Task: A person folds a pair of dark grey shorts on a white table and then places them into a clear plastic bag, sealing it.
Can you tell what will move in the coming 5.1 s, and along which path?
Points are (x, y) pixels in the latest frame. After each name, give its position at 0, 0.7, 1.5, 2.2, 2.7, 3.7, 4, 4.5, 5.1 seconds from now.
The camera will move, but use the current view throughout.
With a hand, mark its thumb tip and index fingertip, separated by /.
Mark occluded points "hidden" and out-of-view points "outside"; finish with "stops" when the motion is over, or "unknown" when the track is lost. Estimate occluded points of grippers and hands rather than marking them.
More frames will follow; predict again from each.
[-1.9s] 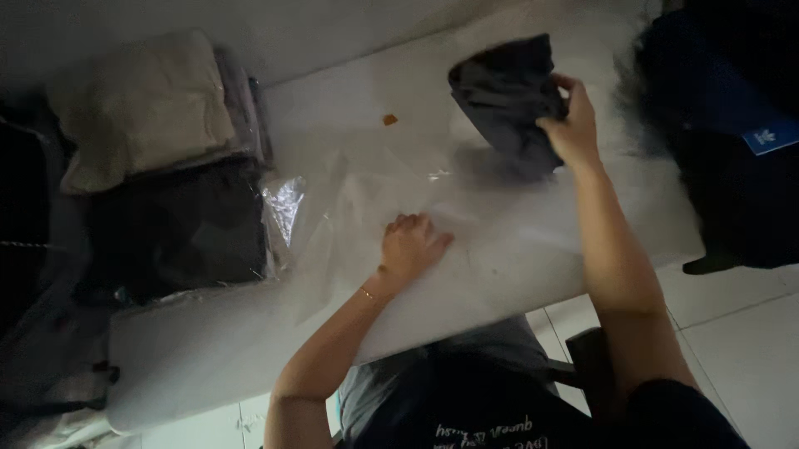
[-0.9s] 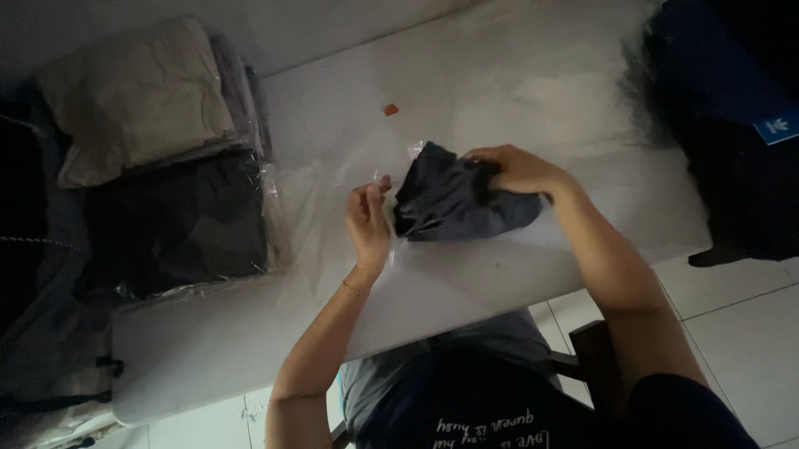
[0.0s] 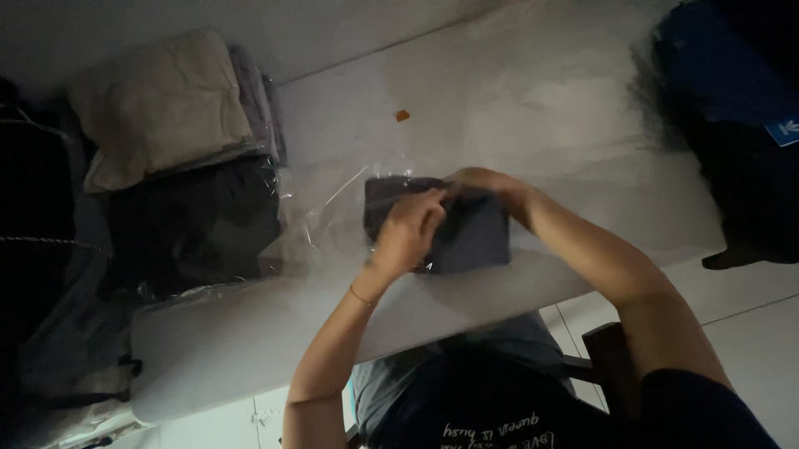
folded dark grey shorts: (449, 226) (400, 191) (434, 179) (398, 183) (393, 176) (420, 175) (419, 179) (422, 183) (389, 188)
clear plastic bag: (360, 224) (365, 207) (393, 189) (407, 190) (405, 181) (426, 185) (427, 190) (428, 190) (409, 196)
left hand: (444, 210)/(443, 209) (437, 221)/(451, 208) (481, 300)/(481, 306) (517, 302)/(511, 262) (412, 238)/(433, 204) (502, 317)/(493, 266) (531, 308)/(529, 272) (503, 264)/(512, 256) (528, 299)/(524, 299)
right hand: (449, 200)/(437, 190) (431, 220)/(430, 205) (450, 177)/(449, 147) (423, 188)/(413, 158) (398, 191)/(422, 145) (438, 225)/(431, 184) (449, 225)/(431, 192) (442, 245)/(419, 208) (416, 236)/(398, 203)

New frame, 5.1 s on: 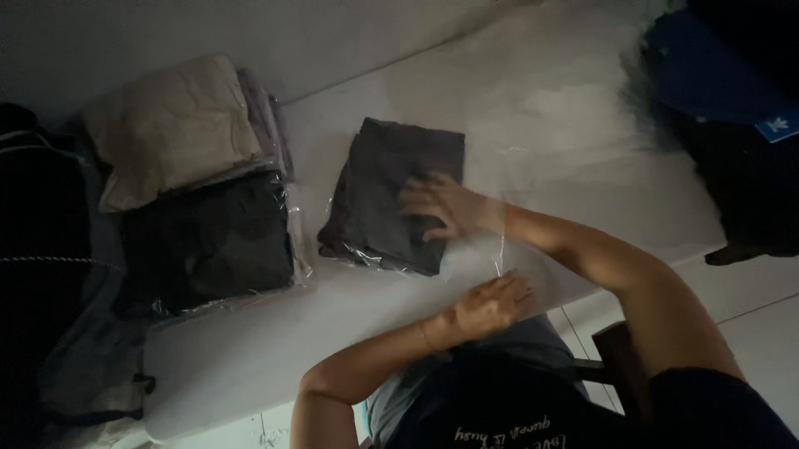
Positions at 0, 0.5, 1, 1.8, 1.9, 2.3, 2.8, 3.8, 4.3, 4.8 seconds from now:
folded dark grey shorts: (392, 196) (399, 200) (400, 198) (382, 196) (382, 199) (374, 200) (397, 197) (391, 197) (402, 191) (404, 177)
clear plastic bag: (412, 202) (416, 205) (422, 202) (406, 199) (407, 202) (399, 202) (422, 200) (418, 203) (429, 200) (429, 193)
left hand: (533, 298)/(529, 299) (410, 196)/(411, 182) (370, 204)/(342, 190) (350, 201)/(322, 190) (342, 203)/(317, 194) (344, 210)/(315, 209) (349, 205)/(322, 205) (404, 219)/(373, 194) (402, 213)/(375, 182) (430, 228)/(404, 202)
right hand: (421, 241)/(402, 210) (439, 231)/(418, 198) (425, 214)/(427, 179) (428, 221)/(427, 192) (428, 233)/(429, 197) (419, 272)/(409, 218) (440, 276)/(414, 248) (423, 204)/(413, 173) (456, 180)/(460, 146) (436, 251)/(431, 215)

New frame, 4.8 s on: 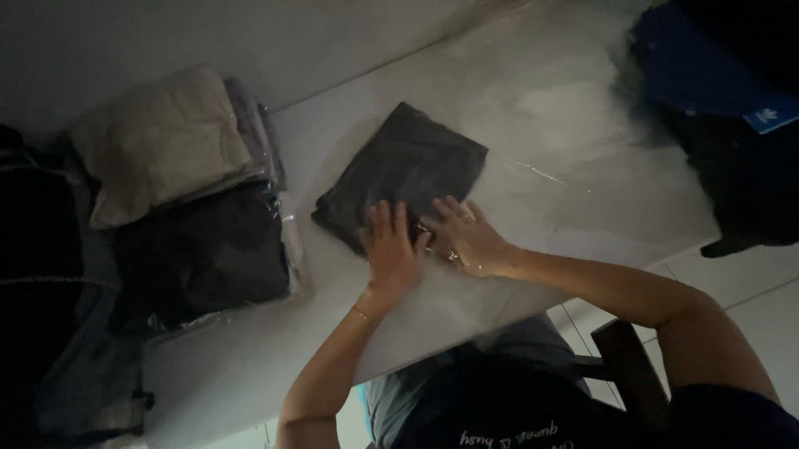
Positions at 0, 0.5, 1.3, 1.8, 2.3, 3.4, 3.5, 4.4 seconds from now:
clear plastic bag: (426, 196) (420, 200) (420, 211) (418, 214) (410, 211) (409, 208) (410, 208) (418, 209)
left hand: (428, 232)/(401, 205) (432, 236)/(412, 213) (384, 236)/(353, 212) (379, 254)/(349, 244) (342, 244)/(330, 235) (364, 237)/(362, 217) (355, 252)/(362, 235) (359, 284)/(362, 275)
right hand: (434, 255)/(428, 218) (422, 264)/(414, 218) (472, 175)/(490, 161) (483, 187)/(493, 172) (469, 198)/(483, 180) (476, 196)/(455, 180) (491, 205)/(467, 208) (522, 214)/(506, 211)

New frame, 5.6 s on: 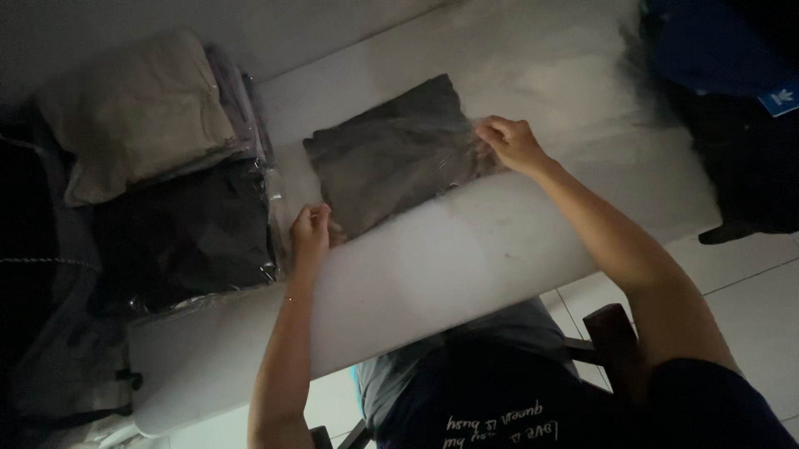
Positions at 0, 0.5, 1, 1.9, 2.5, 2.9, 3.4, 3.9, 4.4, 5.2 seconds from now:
folded dark grey shorts: (395, 156) (409, 174) (409, 172) (406, 171) (407, 169) (406, 168) (407, 171) (403, 164) (403, 169) (413, 182)
clear plastic bag: (396, 160) (409, 175) (409, 173) (406, 173) (407, 170) (406, 169) (407, 172) (403, 167) (403, 169) (413, 182)
left hand: (329, 205)/(332, 213) (331, 209)/(330, 215) (329, 205)/(323, 214) (372, 204)/(371, 182) (367, 198)/(370, 175) (362, 194)/(371, 176) (326, 202)/(341, 195) (336, 231)/(337, 190) (306, 188)/(316, 197) (388, 203)/(367, 178)
right hand: (481, 131)/(480, 135) (484, 139)/(485, 145) (485, 136)/(493, 146) (445, 162)/(440, 152) (443, 158)/(434, 151) (441, 155)/(434, 152) (491, 144)/(466, 155) (496, 147)/(476, 141) (496, 102)/(490, 113) (459, 159)/(453, 142)

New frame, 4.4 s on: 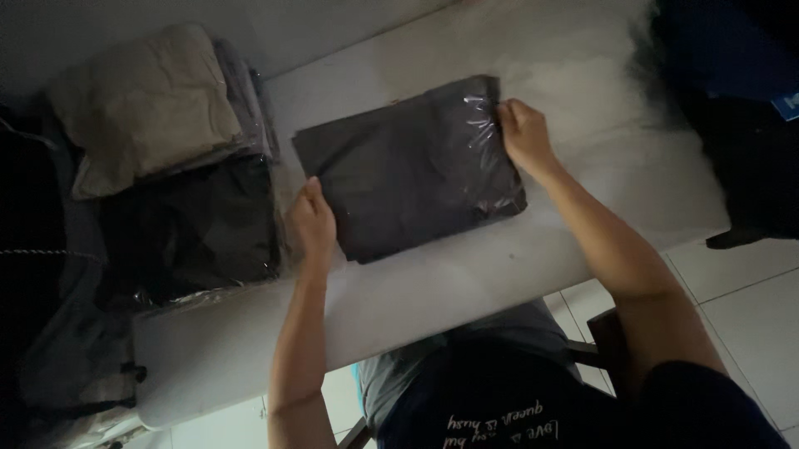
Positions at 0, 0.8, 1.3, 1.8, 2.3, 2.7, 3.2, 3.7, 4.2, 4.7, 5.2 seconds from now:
folded dark grey shorts: (409, 168) (420, 182) (406, 175) (401, 175) (400, 174) (398, 174) (398, 173) (403, 177) (416, 180) (413, 174) (410, 177)
clear plastic bag: (409, 168) (420, 182) (406, 175) (401, 175) (400, 174) (398, 174) (398, 173) (403, 177) (416, 180) (413, 174) (410, 177)
left hand: (312, 186)/(322, 196) (394, 203)/(373, 178) (369, 207)/(358, 188) (402, 225)/(406, 209) (438, 226)/(424, 205) (443, 228)/(424, 204) (443, 226)/(426, 204) (454, 230)/(434, 207) (400, 214)/(384, 199) (419, 264)/(403, 228) (435, 241)/(410, 199)
right hand: (505, 103)/(498, 114) (466, 160)/(460, 143) (486, 183)/(474, 162) (474, 199)/(460, 183) (466, 196)/(459, 180) (453, 218)/(449, 198) (450, 215)/(449, 190) (450, 214)/(451, 196) (492, 180)/(482, 176) (437, 244)/(433, 226) (425, 185)/(415, 155)

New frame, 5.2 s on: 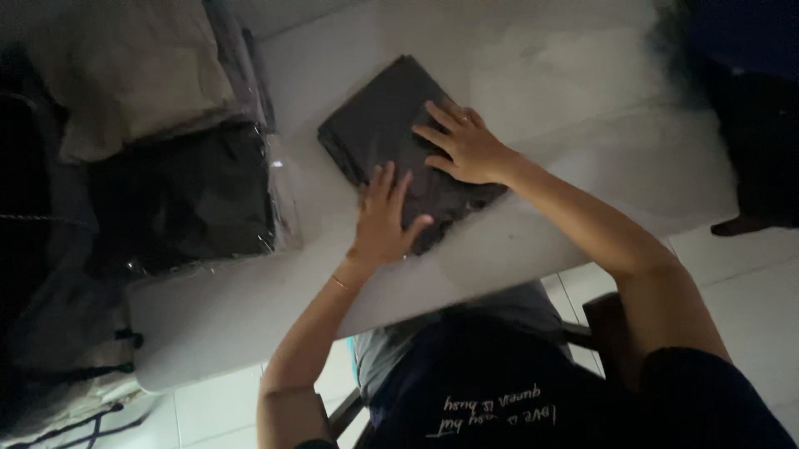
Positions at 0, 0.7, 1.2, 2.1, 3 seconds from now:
folded dark grey shorts: (409, 150) (426, 166) (446, 157) (420, 204) (175, 193)
clear plastic bag: (409, 150) (426, 166) (446, 157) (420, 204) (175, 193)
left hand: (433, 218)/(408, 173) (360, 190)/(358, 174) (388, 128)/(362, 104) (331, 202)/(334, 179) (137, 205)/(79, 221)
right hand: (425, 159)/(415, 127) (470, 139)/(496, 121) (523, 165)/(524, 142) (477, 219)/(468, 195) (216, 169)/(224, 145)

